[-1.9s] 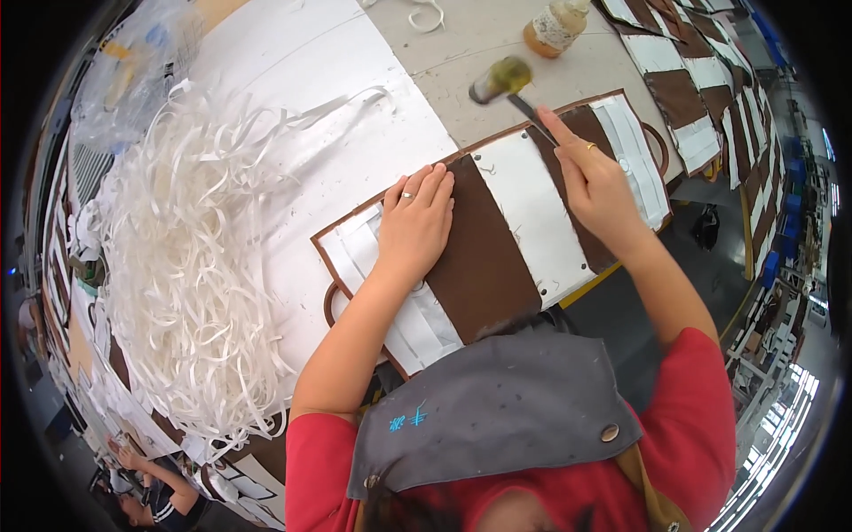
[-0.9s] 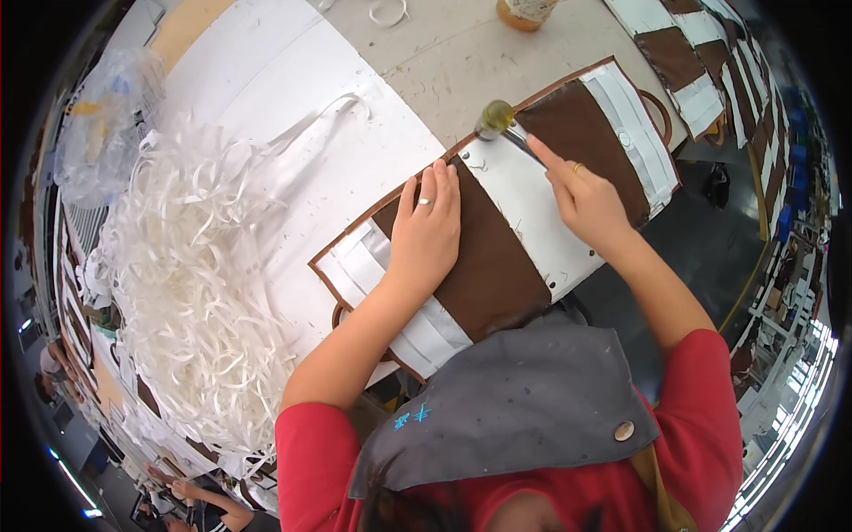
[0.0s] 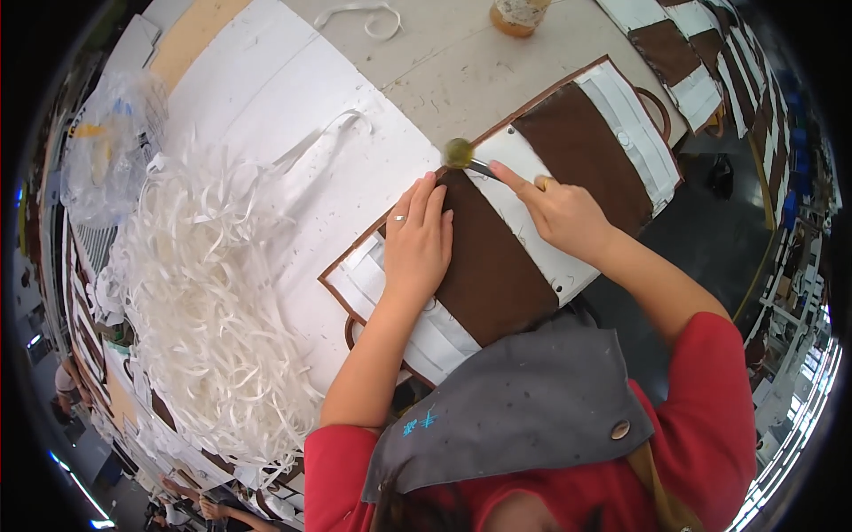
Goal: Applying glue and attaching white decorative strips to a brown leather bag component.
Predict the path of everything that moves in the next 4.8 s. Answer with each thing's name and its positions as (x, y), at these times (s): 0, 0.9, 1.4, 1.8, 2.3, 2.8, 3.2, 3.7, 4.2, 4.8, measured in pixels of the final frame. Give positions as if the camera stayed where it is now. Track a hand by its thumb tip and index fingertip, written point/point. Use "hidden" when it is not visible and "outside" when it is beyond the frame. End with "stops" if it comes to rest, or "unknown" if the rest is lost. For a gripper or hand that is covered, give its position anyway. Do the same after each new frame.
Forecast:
brown and white leather bag panel: (513, 229) (529, 212) (531, 218) (535, 222) (532, 211) (513, 205) (523, 189) (561, 178) (740, 140) (474, 213)
hammer with black handle: (493, 173) (590, 94) (643, 130) (649, 86) (674, 48) (633, 56) stops
left hand: (447, 217)/(439, 187) (492, 172)/(491, 149) (516, 159)/(520, 128) (517, 161)/(520, 130) (447, 183)/(449, 159) (348, 231)/(339, 226) (345, 255)/(334, 239) (334, 291)/(310, 269) (609, 310)/(618, 273) (428, 295)/(422, 270)
right hand: (528, 188)/(497, 151) (583, 146)/(568, 96) (631, 158)/(627, 121) (628, 115)/(625, 81) (648, 50)/(651, 27) (613, 104)/(624, 82) (614, 93)/(614, 84) (694, 90)/(692, 77) unknown

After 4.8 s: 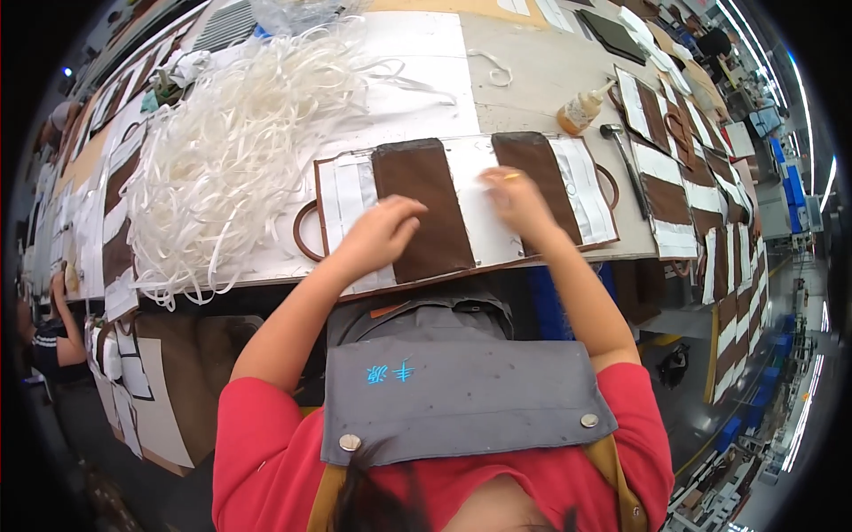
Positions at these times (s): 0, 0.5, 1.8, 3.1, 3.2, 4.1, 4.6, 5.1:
brown and white leather bag panel: (479, 202) (482, 210) (500, 241) (499, 238) (502, 240) (492, 239) (506, 231) (494, 229)
left hand: (415, 226)/(422, 210) (380, 204)/(379, 175) (497, 242)/(510, 220) (502, 239)/(510, 219) (512, 234)/(520, 216) (587, 217)/(590, 194) (519, 226)/(520, 199) (391, 216)/(383, 188)
right hand: (493, 193)/(482, 179) (605, 201)/(609, 202) (598, 182)/(599, 181) (606, 185)/(605, 182) (606, 185)/(605, 182) (596, 179)/(595, 178) (545, 133)/(541, 131) (376, 177)/(368, 175)

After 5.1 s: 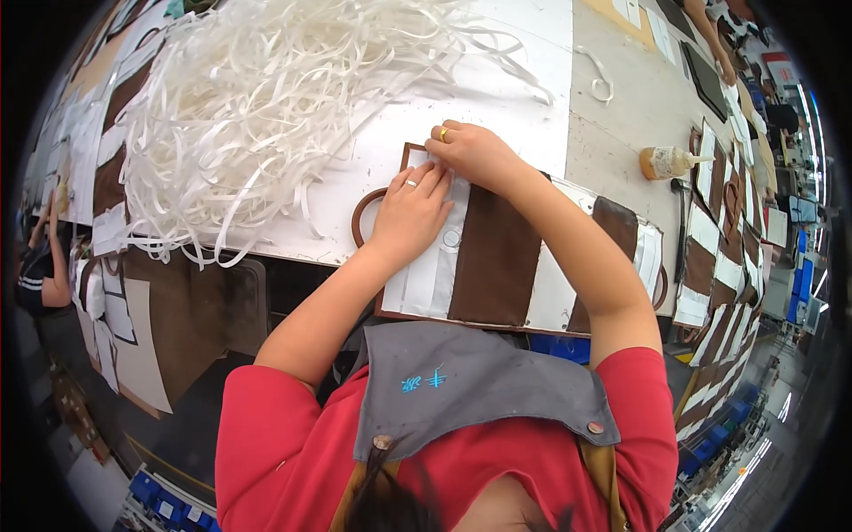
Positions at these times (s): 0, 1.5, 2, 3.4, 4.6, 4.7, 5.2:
narrow white strip: hidden (589, 290) (553, 256) (539, 233) (551, 217) (544, 241) (558, 201)
left hand: (446, 205)/(447, 171) (413, 158)/(424, 166) (484, 222)/(480, 226) (425, 190)/(428, 180) (445, 197)/(441, 184) (428, 195)/(425, 183) (406, 189)/(421, 187)
right hand: (440, 153)/(431, 148) (585, 248)/(575, 243) (571, 242)/(563, 228) (535, 240)/(543, 238) (456, 221)/(466, 203) (451, 213)/(457, 200) (494, 148)/(493, 146)

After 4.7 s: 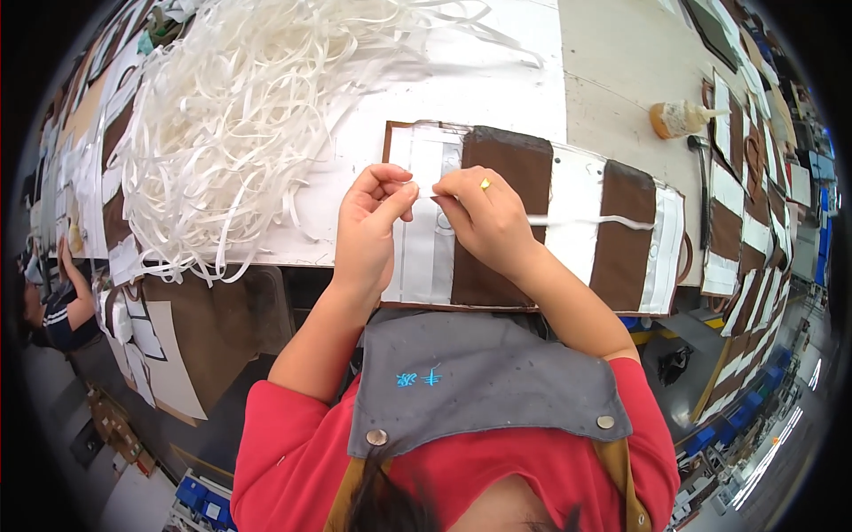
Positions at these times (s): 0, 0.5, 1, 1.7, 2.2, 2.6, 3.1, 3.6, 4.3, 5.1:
brown and white leather bag panel: (570, 226) (570, 226) (556, 231) (558, 233) (559, 234) (559, 235) (557, 235) (561, 234) (559, 238) (561, 243)
narrow white strip: (543, 221) (557, 174) (531, 174) (528, 173) (530, 171) (530, 170) (529, 168) (533, 165) (531, 169) (538, 167)
left hand: (410, 186)/(405, 174) (392, 182)/(406, 177) (421, 187)/(431, 158) (421, 189)/(430, 162) (416, 185)/(429, 161) (411, 187)/(425, 163) (426, 184)/(437, 143) (433, 182)/(446, 142) (444, 188)/(455, 145) (456, 197)/(469, 152)
right hand: (439, 201)/(442, 187) (480, 124)/(479, 121) (438, 134)/(446, 143) (445, 137)/(455, 144) (444, 138)/(452, 145) (471, 150)/(483, 157) (476, 150)/(482, 152) (482, 145)/(489, 148) (482, 145)/(488, 150) (509, 156)/(516, 160)

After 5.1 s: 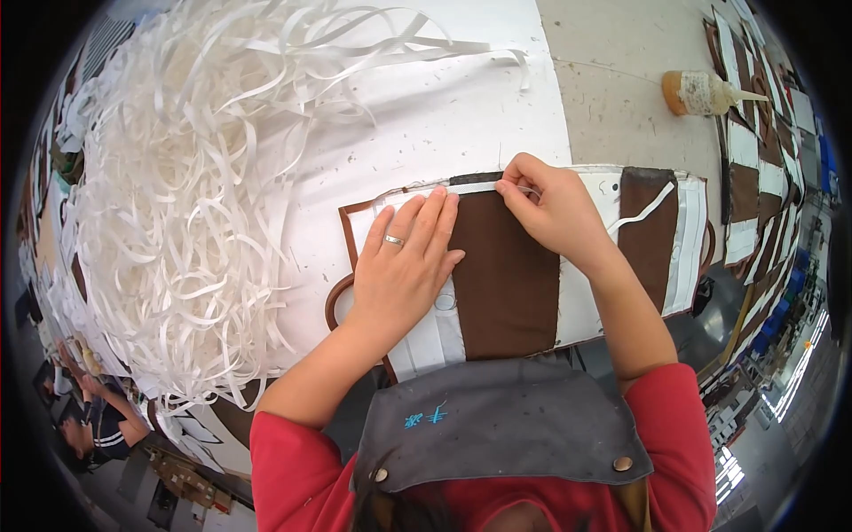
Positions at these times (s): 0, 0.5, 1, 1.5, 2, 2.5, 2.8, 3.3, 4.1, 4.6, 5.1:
narrow white strip: (539, 197) (547, 201) (561, 189) (561, 185) (566, 176) (560, 173) (554, 172) stops
left hand: (449, 252)/(450, 199) (469, 252)/(471, 198) (478, 247)/(482, 191) (505, 247)/(506, 188) (520, 240)/(529, 185) (523, 239)/(530, 181) (520, 256)/(524, 201) (541, 232)/(551, 187) (541, 229)/(552, 191) (533, 232)/(554, 198) (568, 238)/(584, 195)
right hand: (501, 190)/(510, 191) (495, 188)/(505, 187) (546, 187)/(552, 192) (533, 181)/(541, 182) (575, 180)/(579, 182) (563, 176)/(571, 177) (566, 174)/(572, 174) (608, 179)/(607, 181) (592, 195)/(599, 196) (600, 181)/(603, 185) (610, 186)/(612, 185)

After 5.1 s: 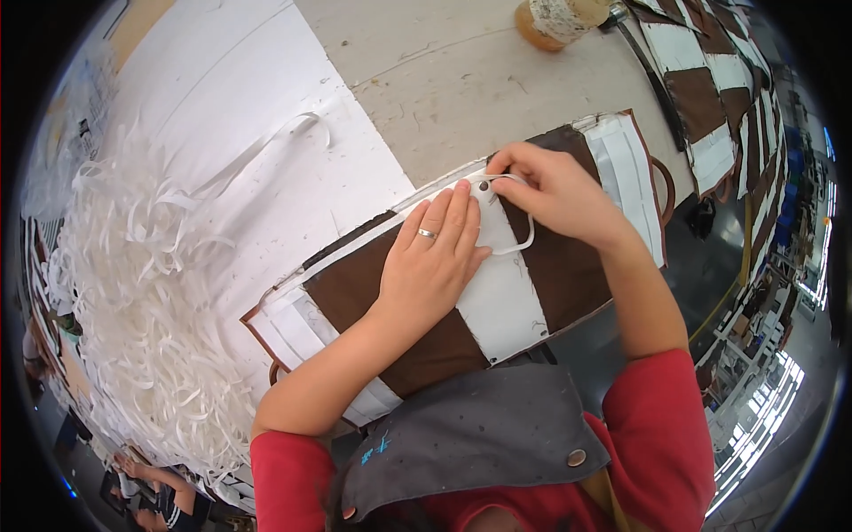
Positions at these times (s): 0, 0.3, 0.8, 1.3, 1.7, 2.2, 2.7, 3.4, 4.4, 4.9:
left hand: (477, 249)/(473, 200) (494, 249)/(478, 187) (503, 238)/(491, 175) (518, 230)/(509, 170) (528, 221)/(513, 159) (545, 215)/(537, 159) (570, 208)/(562, 150) (581, 200)/(578, 143) (589, 184)/(583, 125) (590, 154)/(590, 119)
right hand: (500, 178)/(506, 173) (521, 161)/(527, 164) (511, 158)/(519, 155) (554, 146)/(556, 148) (544, 144)/(548, 143) (576, 141)/(576, 141) (573, 139)/(574, 140) (583, 134)/(589, 136) (613, 140)/(619, 142) (609, 144)/(599, 124)

